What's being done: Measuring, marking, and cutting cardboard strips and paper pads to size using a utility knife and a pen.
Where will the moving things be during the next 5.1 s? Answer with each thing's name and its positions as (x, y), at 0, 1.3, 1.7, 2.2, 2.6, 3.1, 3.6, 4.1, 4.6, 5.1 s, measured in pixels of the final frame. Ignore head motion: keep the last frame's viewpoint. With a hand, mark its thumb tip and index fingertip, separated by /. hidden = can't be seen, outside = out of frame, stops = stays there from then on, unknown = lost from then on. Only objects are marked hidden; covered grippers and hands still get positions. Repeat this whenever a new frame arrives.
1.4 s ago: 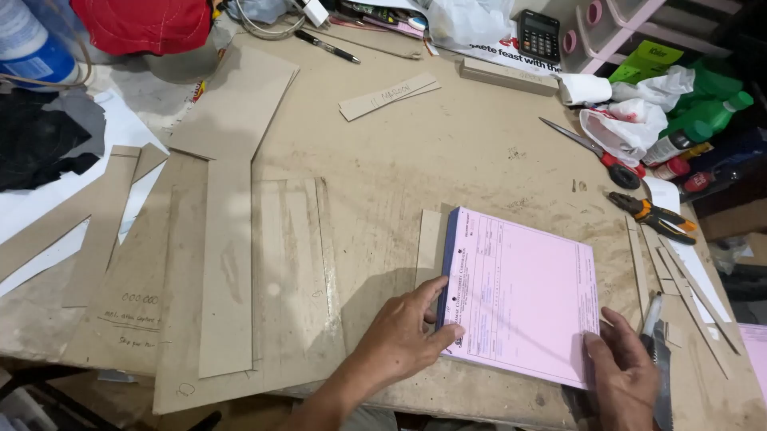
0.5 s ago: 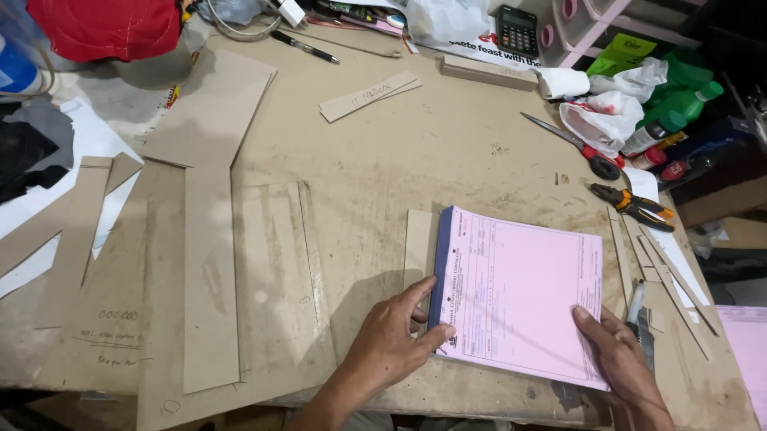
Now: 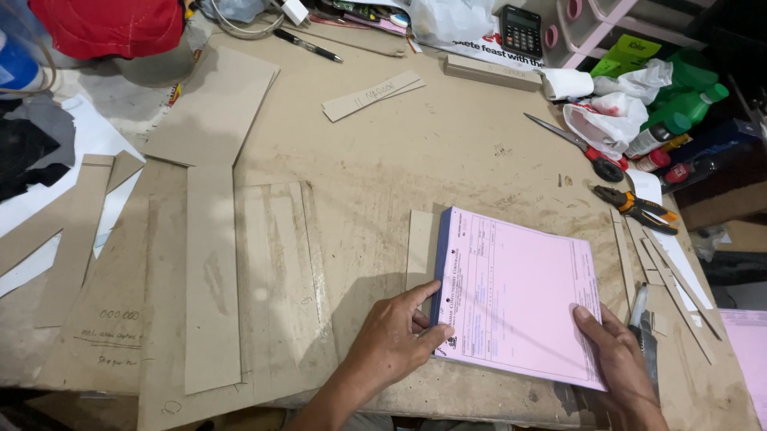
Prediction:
narrow cardboard measuring strip: (624, 256) (624, 256) (624, 256) (624, 256) (624, 256) (632, 250) (571, 222) (497, 404) (357, 244) (428, 225)
gray marker pen with black cap: (639, 306) (639, 306) (639, 306) (639, 306) (639, 306) (639, 306) (639, 306) (639, 306) (614, 289) (610, 324)
left hand: (450, 329)/(438, 278) (450, 329)/(428, 280) (454, 329)/(425, 289) (453, 327)/(425, 292) (452, 333)/(428, 299) (446, 335)/(442, 297) (450, 339)/(441, 296) (503, 380)/(507, 347) (404, 274)/(403, 262) (451, 258)/(438, 257)
right hand: (575, 311)/(568, 299) (564, 319)/(578, 304) (576, 316)/(588, 301) (574, 308)/(587, 294) (572, 309)/(582, 293) (641, 288)/(630, 277) (634, 250)/(624, 238) outside/(511, 429) (627, 310)/(619, 289) (593, 324)/(589, 308)

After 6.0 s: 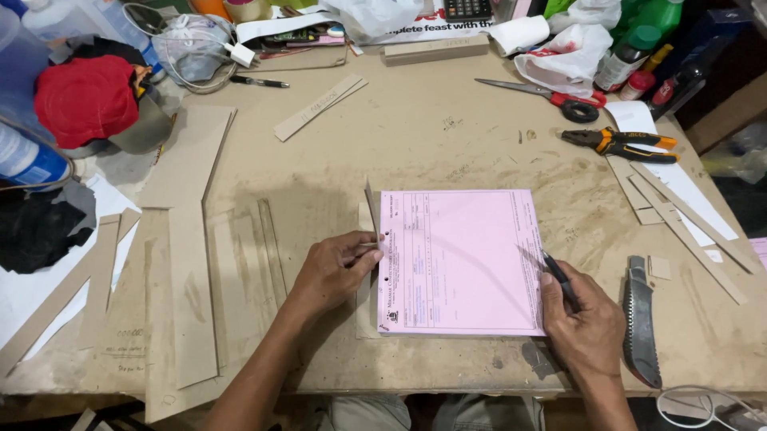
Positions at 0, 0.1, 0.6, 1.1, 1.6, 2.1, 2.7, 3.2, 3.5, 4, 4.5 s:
narrow cardboard measuring strip: (372, 213) (371, 214) (373, 212) (373, 211) (373, 210) (372, 209) (372, 211) (343, 213) (308, 240) (380, 243) (459, 304)
gray marker pen with black cap: (558, 275) (560, 276) (424, 259) (397, 246) (397, 249) (396, 244) (398, 245) (484, 228) (587, 239) (583, 240) (588, 277)
left hand: (379, 255)/(384, 240) (379, 255)/(385, 239) (379, 255)/(380, 236) (380, 251)/(380, 235) (379, 250)/(379, 235) (380, 250)/(382, 238) (381, 253)/(383, 240) (365, 256)/(368, 243) (361, 301)/(380, 286) (369, 320)/(391, 307) (390, 332)/(413, 320)
right hand: (546, 282)/(553, 261) (543, 281)/(554, 255) (434, 272)/(422, 260) (415, 254)/(404, 251) (416, 258)/(404, 255) (419, 255)/(403, 248) (420, 260)/(406, 251) (498, 257)/(481, 238) (599, 252)/(592, 238) (595, 250)/(593, 234) (474, 305)/(501, 278)

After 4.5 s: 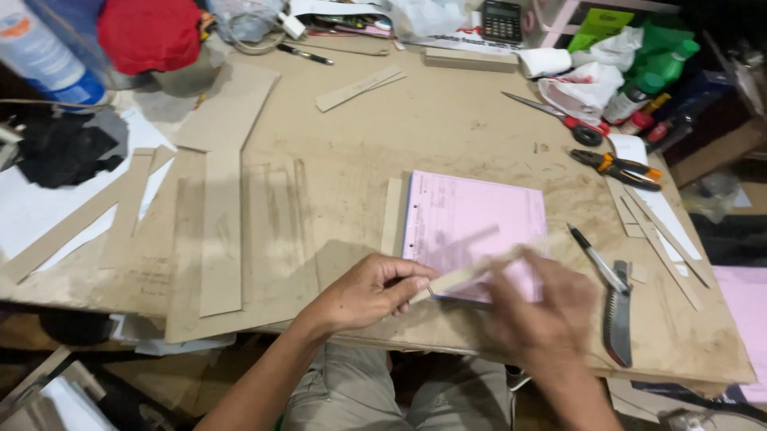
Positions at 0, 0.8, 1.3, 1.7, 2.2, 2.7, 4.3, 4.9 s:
narrow cardboard measuring strip: (485, 267) (478, 282) (482, 287) (483, 289) (484, 290) (484, 289) (484, 288) (309, 193)
gray marker pen with black cap: (597, 257) (544, 325) (511, 367) (465, 344) (467, 345) (468, 346) (595, 289) (577, 221)
left hand: (424, 281)/(442, 276) (420, 284)/(422, 284) (413, 289)/(419, 283) (409, 290)/(419, 284) (410, 289)/(419, 283) (411, 289)/(419, 282) (414, 289)/(423, 282) (259, 246)/(268, 222)
right hand: (496, 271)/(518, 255) (595, 241)/(594, 221) (474, 334)/(469, 323) (441, 321)/(442, 305) (443, 319)/(444, 304) (442, 318)/(443, 304) (566, 258)/(569, 248) (563, 284)/(570, 271)

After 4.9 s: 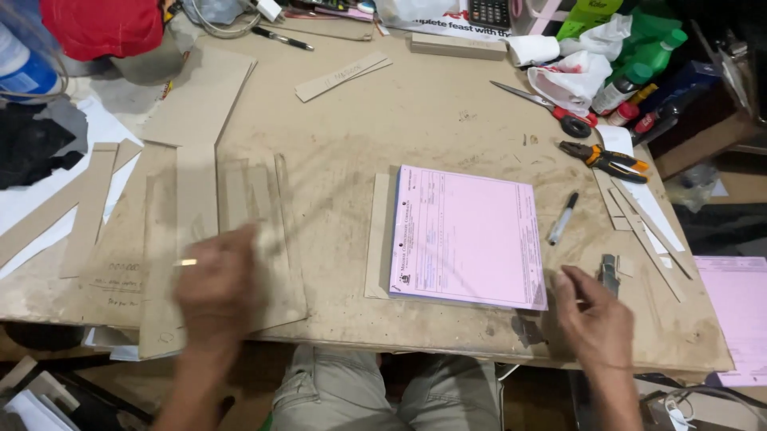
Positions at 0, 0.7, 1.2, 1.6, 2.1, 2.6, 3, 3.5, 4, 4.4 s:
pink paper pad with blue spine: (466, 236) (474, 236) (476, 295) (630, 396) outside outside outside outside hidden hidden
narrow cardboard measuring strip: (294, 192) (272, 215) stops
left hand: (241, 251)/(250, 225) (406, 253)/(388, 224) (391, 275)/(373, 233) (437, 353)/(435, 301) (393, 324)/(391, 283) (360, 324)/(359, 290) (359, 323)/(357, 287) (359, 330)/(355, 296) (276, 331)/(272, 306) (245, 277)/(218, 251)
right hand: (555, 280)/(561, 266) (546, 245)/(533, 247) (532, 329)/(530, 303) unknown

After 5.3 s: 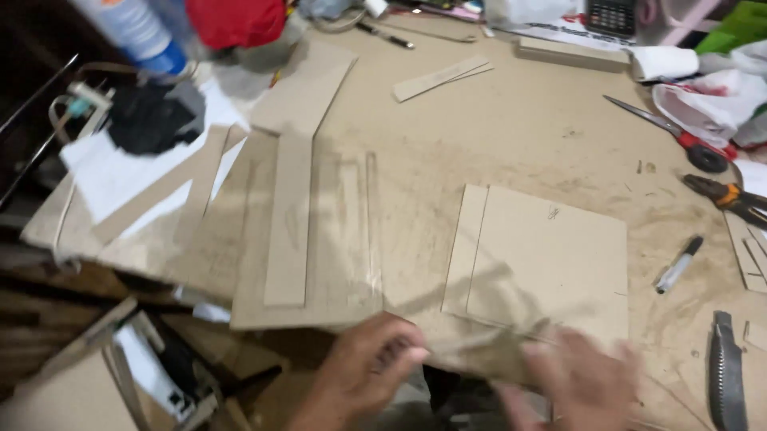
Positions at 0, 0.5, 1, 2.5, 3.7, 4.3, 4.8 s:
narrow cardboard measuring strip: (473, 353) (453, 337) (462, 310) (645, 296) (603, 313) (555, 298) (606, 323)
large stained cardboard mat: (314, 237) (314, 237) (314, 237) (535, 271) (552, 277) stops
wide thick cardboard strip: (290, 219) (290, 219) (290, 219) (487, 218) (529, 237) (543, 201) (505, 234)
wide thin cardboard strip: hidden hidden hidden (516, 233) (564, 261) stops
left hand: (422, 350)/(422, 347) (377, 297)/(374, 288) (268, 273)/(240, 250) (502, 279)/(476, 248) (506, 262)/(505, 275) (520, 222)/(525, 234) (489, 293)/(487, 281)
right hand: (513, 376)/(547, 342) (474, 360)/(463, 332) (480, 333)/(474, 306) (605, 316)/(617, 296) (623, 339)/(606, 310) (578, 321)/(565, 295) (581, 318)/(574, 303)

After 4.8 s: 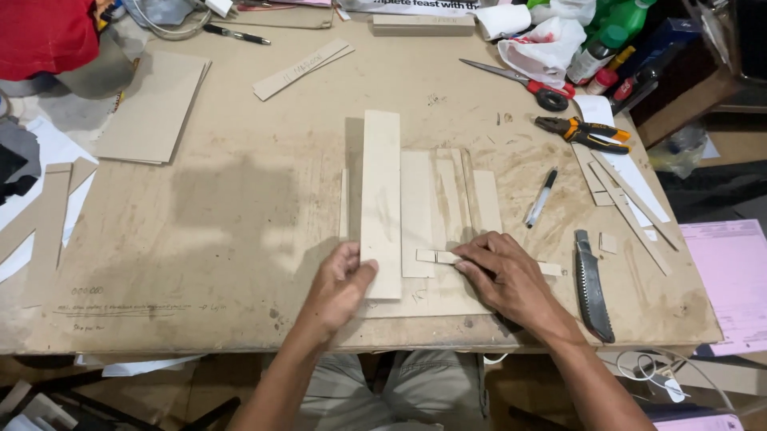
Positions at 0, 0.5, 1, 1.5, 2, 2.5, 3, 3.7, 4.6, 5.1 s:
narrow cardboard measuring strip: (485, 262) (486, 257) (487, 255) (486, 254) (485, 255) (487, 255) (486, 255) (511, 202) (467, 163) (466, 161)
wide thick cardboard strip: (381, 205) (391, 210) stops
left hand: (371, 263)/(374, 253) (382, 269)/(381, 256) (386, 270)/(381, 248) (405, 302)/(413, 263) (409, 298)/(415, 265) (411, 298)/(416, 264) (411, 296)/(414, 263) (407, 276)/(413, 240) (408, 279)/(414, 210) (409, 281)/(413, 208)
right hand: (460, 264)/(454, 252) (461, 262)/(456, 253) (459, 260)/(451, 253) (459, 261)/(450, 252) (457, 261)/(450, 252) (458, 260)/(451, 253) (458, 261)/(449, 253) (483, 206)/(476, 196) (444, 169)/(438, 160) (443, 168)/(434, 156)

